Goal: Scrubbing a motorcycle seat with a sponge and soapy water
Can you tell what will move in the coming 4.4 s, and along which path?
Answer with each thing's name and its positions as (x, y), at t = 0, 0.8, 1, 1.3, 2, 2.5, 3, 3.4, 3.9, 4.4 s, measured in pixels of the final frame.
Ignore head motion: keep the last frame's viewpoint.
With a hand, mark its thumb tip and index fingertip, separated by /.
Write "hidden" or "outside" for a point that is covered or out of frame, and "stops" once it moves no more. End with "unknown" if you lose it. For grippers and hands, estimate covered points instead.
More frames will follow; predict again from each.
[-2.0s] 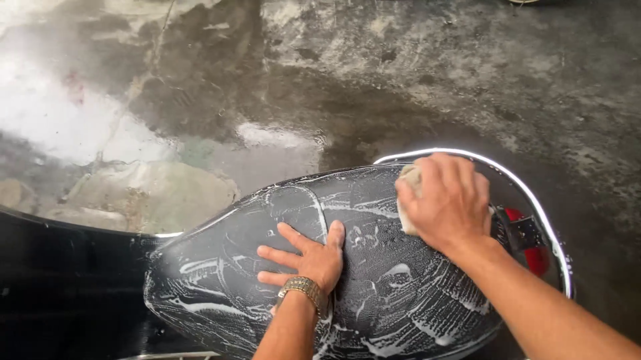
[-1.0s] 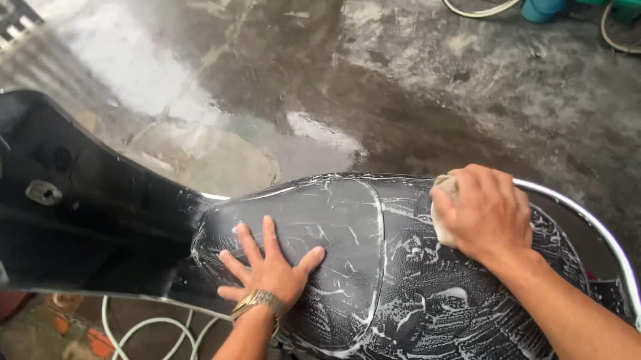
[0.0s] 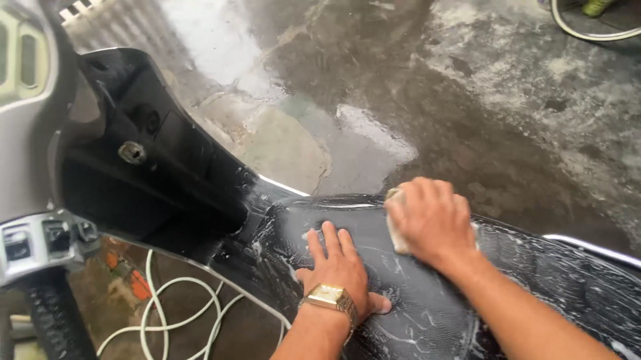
beige soapy sponge cloth: (403, 221) (367, 215) (392, 247) (366, 206) (411, 195) (300, 192) (458, 216) (325, 194) (299, 199) (299, 211)
left hand: (392, 306)/(341, 229) (390, 290)/(327, 212) (403, 261)/(387, 183) (385, 207)/(362, 187) (428, 193)/(427, 174) (306, 184)/(292, 194) (471, 205)/(455, 195) (332, 179)/(321, 177) (303, 191)/(289, 190) (306, 204)/(293, 201)
right hand: (404, 192)/(419, 195) (368, 205)/(377, 189) (392, 219)/(399, 188) (441, 256)/(476, 229) (434, 267)/(486, 230) (410, 270)/(483, 228) (409, 274)/(490, 230) (408, 270)/(487, 227) stops

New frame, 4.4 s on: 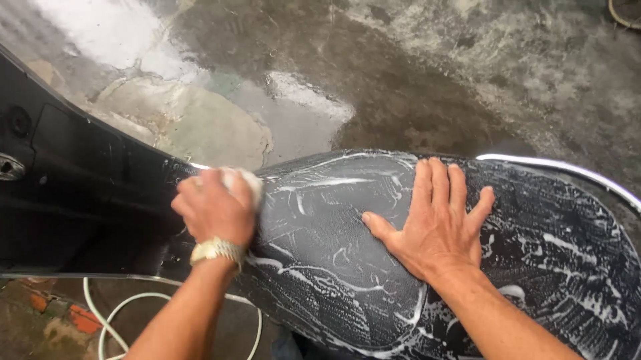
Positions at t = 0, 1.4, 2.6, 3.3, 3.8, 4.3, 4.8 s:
beige soapy sponge cloth: (241, 190) (243, 241) (437, 158) (271, 159) (375, 169) (471, 198) (536, 191)
left hand: (247, 181)/(232, 181) (252, 233)/(231, 230) (452, 153)/(443, 147) (286, 148)/(274, 155) (380, 157)/(376, 148) (492, 195)/(470, 178) (478, 214)/(432, 175)
right hand: (365, 220)/(426, 163) (335, 262)/(379, 213) (370, 230)/(446, 203) (366, 233)/(443, 204) (369, 236)/(448, 207) (423, 260)/(527, 220) (519, 181)/(545, 171)

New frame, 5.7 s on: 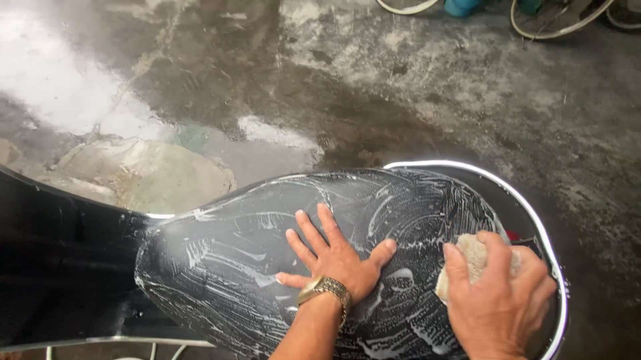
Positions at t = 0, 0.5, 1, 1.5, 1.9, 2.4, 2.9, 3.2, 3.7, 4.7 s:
beige soapy sponge cloth: (471, 260) (389, 292) (496, 234) (466, 213) (451, 198) (435, 190) (434, 189) (400, 190) (277, 191) (258, 185)
left hand: (392, 231)/(318, 200) (366, 201)/(324, 189) (387, 234)/(319, 202) (388, 234)/(317, 203) (394, 236)/(320, 203) (389, 229)/(321, 199) (325, 230)/(266, 207) (246, 233)/(180, 227) (236, 230)/(174, 216) (215, 230)/(161, 216)
right hand: (464, 192)/(491, 191) (362, 267)/(396, 250) (469, 232)/(513, 222) (460, 187)/(485, 186) (436, 196)/(463, 183) (432, 184)/(456, 175) (423, 194)/(439, 178) (416, 177)/(448, 171) (281, 197)/(305, 192) (227, 171)/(245, 168)

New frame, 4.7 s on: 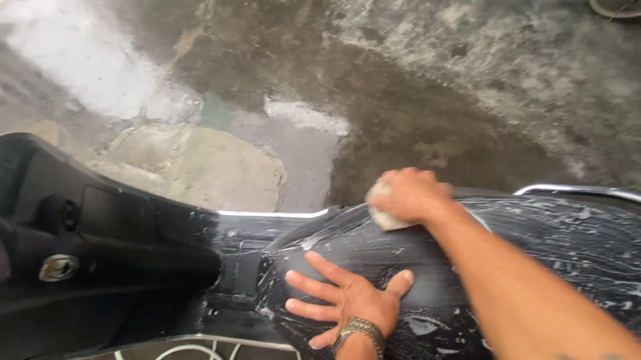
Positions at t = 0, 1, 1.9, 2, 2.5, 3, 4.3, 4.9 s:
beige soapy sponge cloth: (389, 207) (425, 271) (290, 248) (286, 259) (304, 237) (343, 249) (300, 219) (336, 210)
left hand: (348, 259)/(293, 242) (359, 255)/(324, 242) (294, 232)/(260, 240) (289, 243)/(269, 262) (314, 228)/(290, 238) (350, 214)/(329, 224) (304, 196)/(293, 217) (337, 188)/(324, 200)
right hand: (356, 191)/(366, 184) (387, 282)/(393, 249) (382, 334)/(423, 257) (383, 335)/(423, 258) (380, 334)/(423, 254) stops

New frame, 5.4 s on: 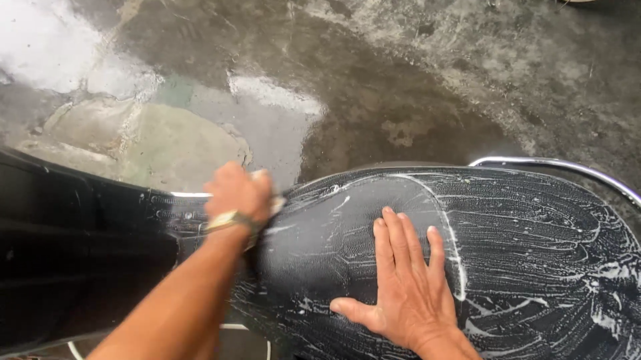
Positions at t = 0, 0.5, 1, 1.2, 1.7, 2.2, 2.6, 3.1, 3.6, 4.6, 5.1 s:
beige soapy sponge cloth: (262, 198) (314, 200) (416, 207) (425, 209) (405, 205) (579, 235) (603, 286) (557, 348) (631, 315) (409, 178) (574, 270)
left hand: (266, 172)/(252, 188) (330, 174)/(300, 180) (387, 176)/(368, 158) (399, 224)/(341, 211) (437, 218)/(365, 208) (460, 221)/(377, 204) (468, 231)/(384, 207) unknown
right hand: (335, 307)/(382, 225) (334, 307)/(391, 221) (387, 243)/(392, 197) (413, 218)/(422, 192) (423, 164)/(434, 141) (629, 192)/outside outside (615, 335)/outside (621, 293)/outside (441, 124)/(473, 103) (580, 246)/(636, 228)

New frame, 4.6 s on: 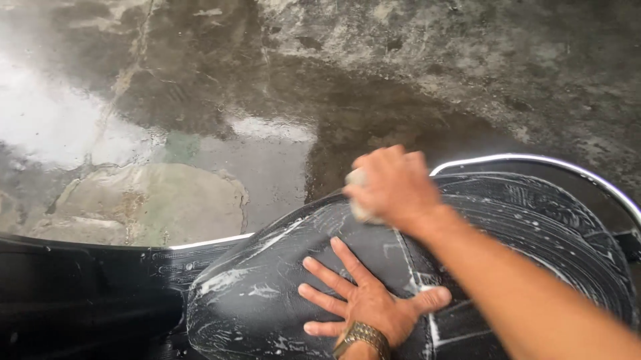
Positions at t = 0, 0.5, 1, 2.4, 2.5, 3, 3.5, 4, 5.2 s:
beige soapy sponge cloth: (363, 196) (534, 259) (600, 289) outside outside (385, 358) outside (356, 350) (214, 273)
right hand: (380, 141)/(404, 117) (533, 234)/(581, 208) (526, 287)/(574, 257) (463, 287)/(491, 242) (463, 287)/(488, 242) (463, 287)/(487, 240) (464, 288)/(492, 244) (462, 288)/(489, 243) (352, 286)/(397, 240)

